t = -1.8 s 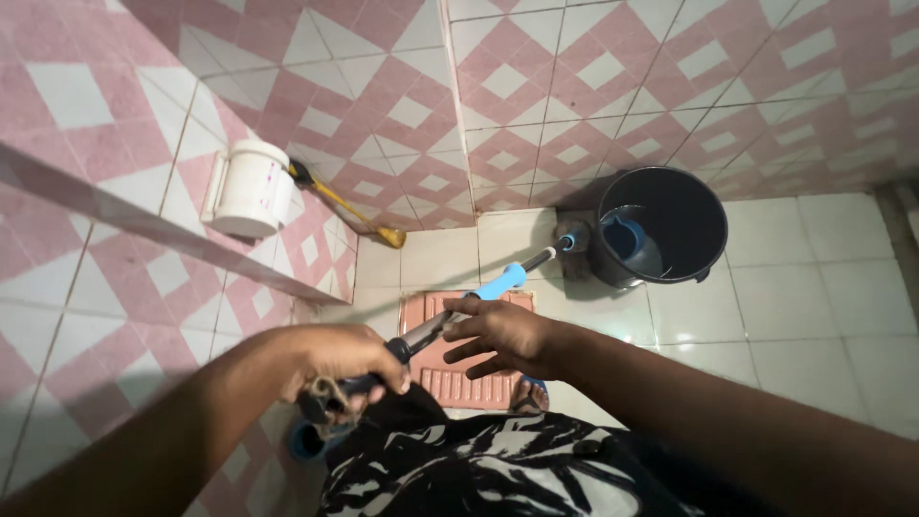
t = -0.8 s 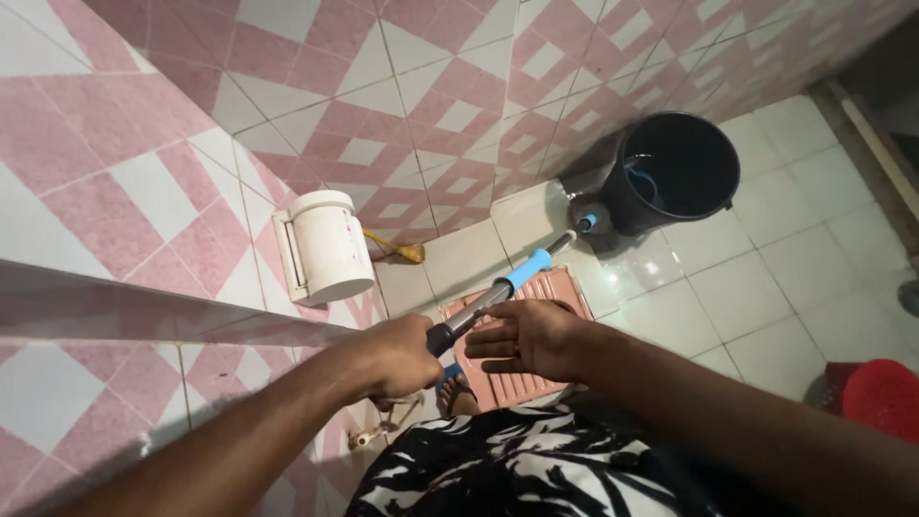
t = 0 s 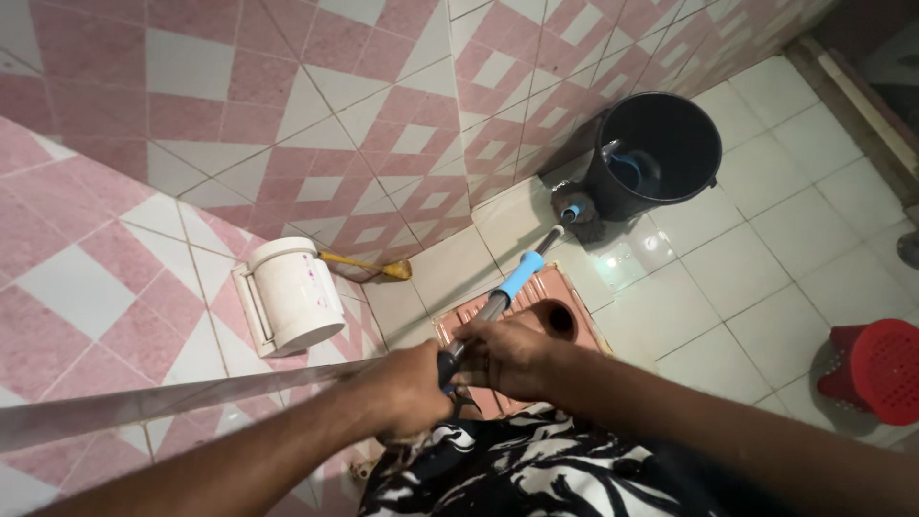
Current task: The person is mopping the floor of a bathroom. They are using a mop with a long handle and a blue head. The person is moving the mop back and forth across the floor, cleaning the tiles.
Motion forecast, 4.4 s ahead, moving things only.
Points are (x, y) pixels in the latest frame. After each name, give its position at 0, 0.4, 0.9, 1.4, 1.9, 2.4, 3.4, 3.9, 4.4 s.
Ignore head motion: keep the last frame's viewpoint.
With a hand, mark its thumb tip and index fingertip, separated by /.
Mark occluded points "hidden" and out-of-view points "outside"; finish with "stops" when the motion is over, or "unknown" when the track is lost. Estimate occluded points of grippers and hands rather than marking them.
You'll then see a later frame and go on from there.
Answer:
long-handled mop with blue fittings: (520, 276) (550, 263) (605, 216) (618, 231) (593, 293) (597, 275) (653, 236) (709, 193) (764, 132)
large black bucket: (652, 155) (652, 155) (690, 137) (688, 139) (687, 144) (684, 141) (714, 121) (747, 103) (770, 88)
left hand: (469, 416)/(434, 376) (497, 393)/(477, 357) (581, 315)/(569, 291) (615, 352)/(605, 358) (561, 426)/(568, 400) (562, 369)/(563, 380) (618, 348)/(616, 334) (689, 294)/(685, 288) (749, 211)/(756, 217)
right hand: (461, 330)/(455, 342) (501, 323)/(500, 329) (570, 266)/(568, 280) (573, 273)/(575, 288) (557, 327)/(538, 336) (568, 319)/(537, 340) (607, 293)/(584, 298) (661, 246)/(642, 270) (726, 171)/(714, 197)

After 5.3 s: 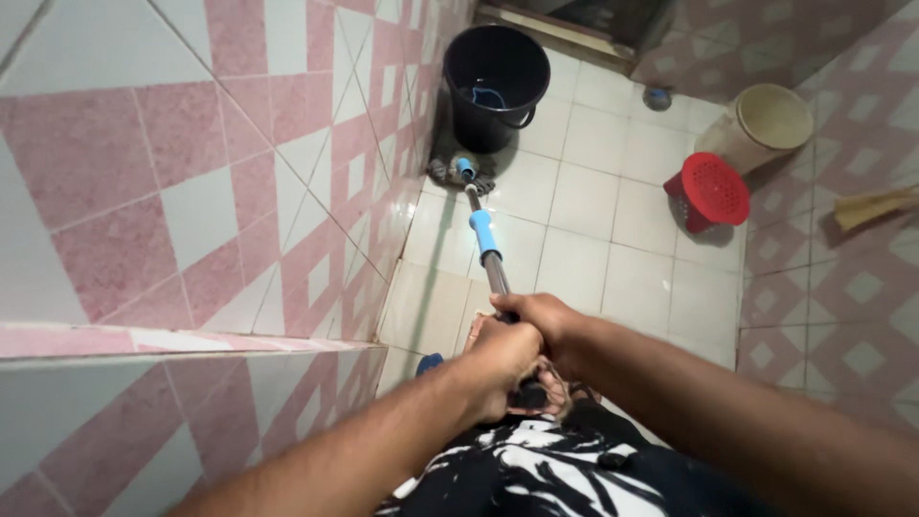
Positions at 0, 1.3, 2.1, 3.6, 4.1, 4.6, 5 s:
long-handled mop with blue fittings: (484, 233) (531, 194) (549, 176) (784, 315) (799, 277) (858, 254) (864, 242)
large black bucket: (494, 83) (532, 67) (557, 92) (530, 80) stops
left hand: (533, 345)/(540, 353) (538, 289)/(544, 264) (572, 205)/(572, 225) (854, 408)/(819, 376) (858, 330)/(830, 306) (905, 260)/(900, 230) outside
right hand: (495, 296)/(497, 329) (550, 231)/(545, 263) (566, 192)/(538, 222) (913, 408)/(876, 373) outside/(898, 338) outside outside

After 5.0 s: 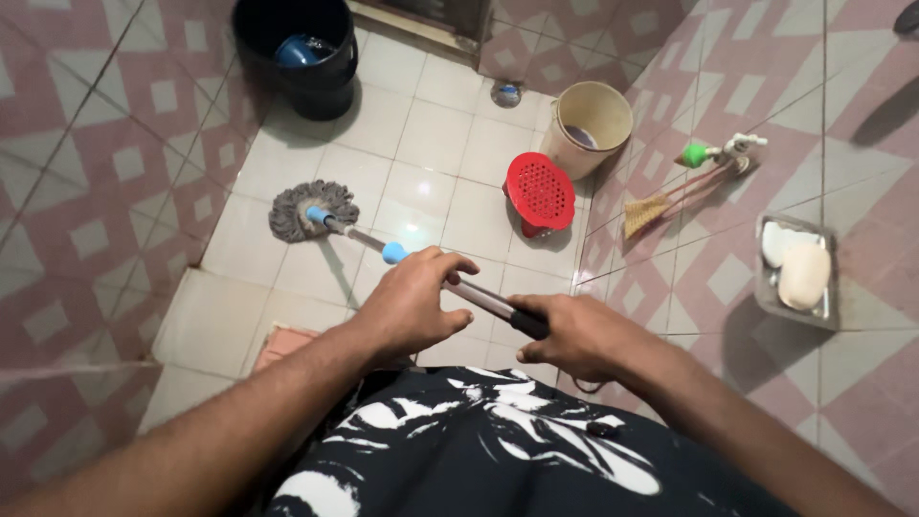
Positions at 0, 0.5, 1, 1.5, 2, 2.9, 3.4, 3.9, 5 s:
long-handled mop with blue fittings: (399, 256) (509, 322) (426, 301) (392, 309) (454, 326) (421, 314) (487, 335) (356, 275) (417, 276)
left hand: (466, 319)/(470, 273) (548, 393)/(542, 347) (486, 373)/(476, 326) (470, 359)/(495, 311) (543, 389)/(530, 366) (513, 365)/(500, 348) (600, 396)/(575, 374) (438, 337)/(429, 317) (510, 372)/(503, 348)
right hand: (517, 356)/(506, 294) (708, 388)/(659, 327) (560, 353)/(539, 307) (516, 372)/(499, 336) (585, 398)/(566, 368) (541, 376)/(526, 347) (637, 405)/(621, 371) (454, 335)/(451, 314) (545, 359)/(537, 335)

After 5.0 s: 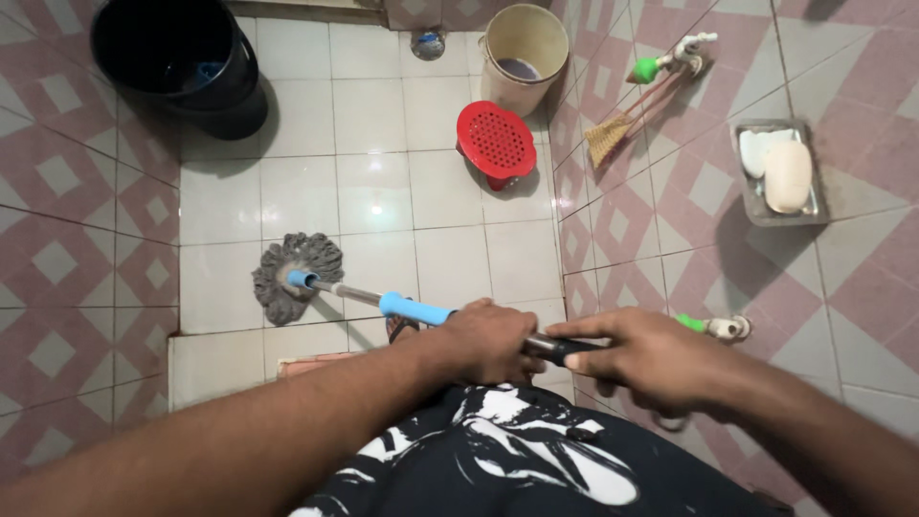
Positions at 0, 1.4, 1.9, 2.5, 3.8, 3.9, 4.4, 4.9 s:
long-handled mop with blue fittings: (415, 310) (319, 295) (225, 253) (334, 282) (336, 201) (353, 189) (427, 87) (476, 9)
left hand: (538, 373)/(522, 347) (438, 362)/(438, 327) (325, 301)/(308, 268) (443, 354)/(443, 314) (401, 218)/(396, 236) (421, 212)/(426, 234) (493, 136)/(497, 153) (528, 65)/(534, 77)
right hand: (574, 364)/(554, 334) (461, 353)/(457, 332) (312, 306)/(318, 289) (463, 374)/(467, 342) (467, 289)/(469, 296) (487, 268)/(487, 278) (557, 122)/(563, 130) (545, 48)/(561, 62)

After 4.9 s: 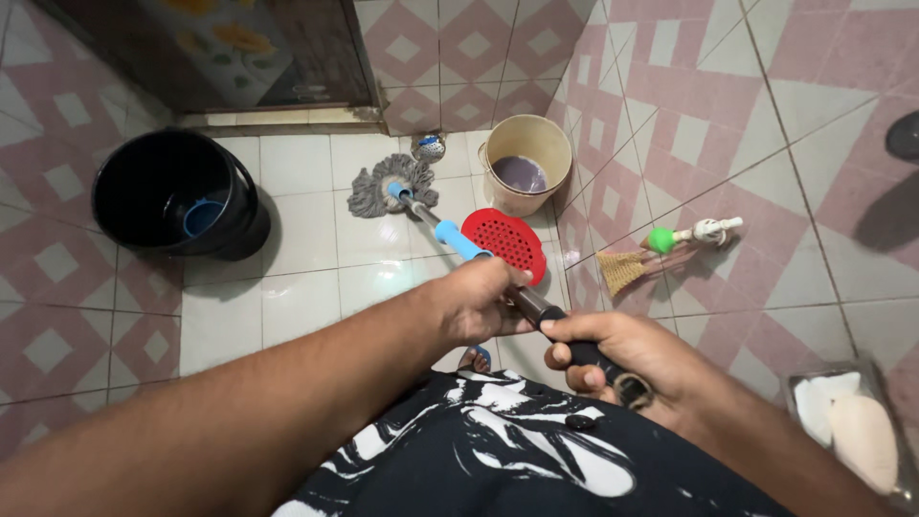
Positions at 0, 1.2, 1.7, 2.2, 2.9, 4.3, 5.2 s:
long-handled mop with blue fittings: (459, 241) (414, 208) (356, 151) (282, 112) (299, 80) (293, 39) (261, 19)
left hand: (524, 272)/(532, 280) (493, 256)/(494, 270) (436, 185)/(445, 197) (379, 154)/(380, 162) (390, 108)/(397, 111) (385, 58)/(395, 69) (356, 34)/(355, 32)
right hand: (540, 327)/(560, 344) (481, 322)/(479, 302) (420, 226)/(427, 215) (318, 171)/(338, 165) (389, 102)/(386, 100) (386, 43)/(376, 25) (377, 2)/(372, 3)

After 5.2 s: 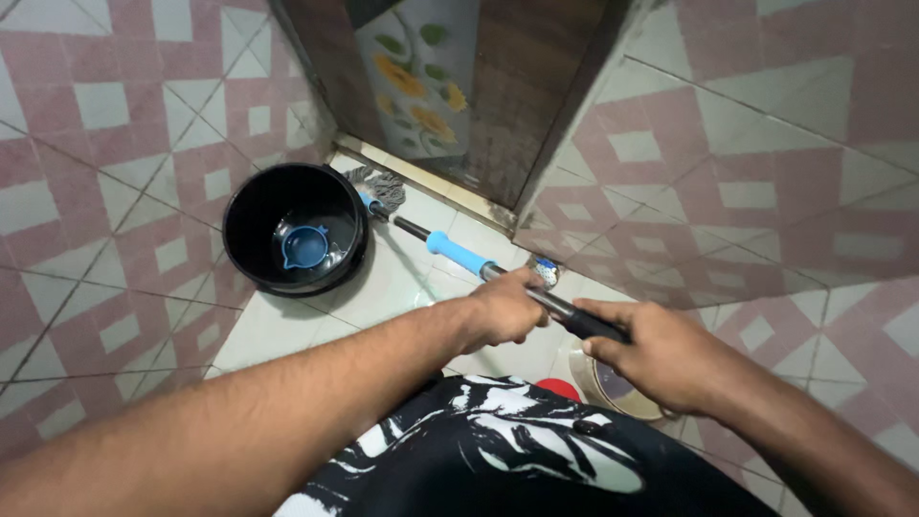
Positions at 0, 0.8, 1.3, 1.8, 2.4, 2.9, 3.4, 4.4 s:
long-handled mop with blue fittings: (457, 254) (408, 216) (490, 305) (475, 284) (450, 267) (552, 386) (696, 434) (639, 361)
left hand: (544, 322)/(543, 290) (472, 295)/(467, 233) (583, 438)/(592, 348) (555, 380)/(559, 325) (521, 339)/(514, 284) (541, 346)/(547, 369) (701, 406)/(701, 417) (655, 354)/(648, 356)
right hand: (591, 348)/(581, 308) (488, 281)/(488, 256) (637, 421)/(628, 379) (584, 396)/(586, 355) (560, 360)/(550, 357) outside outside outside

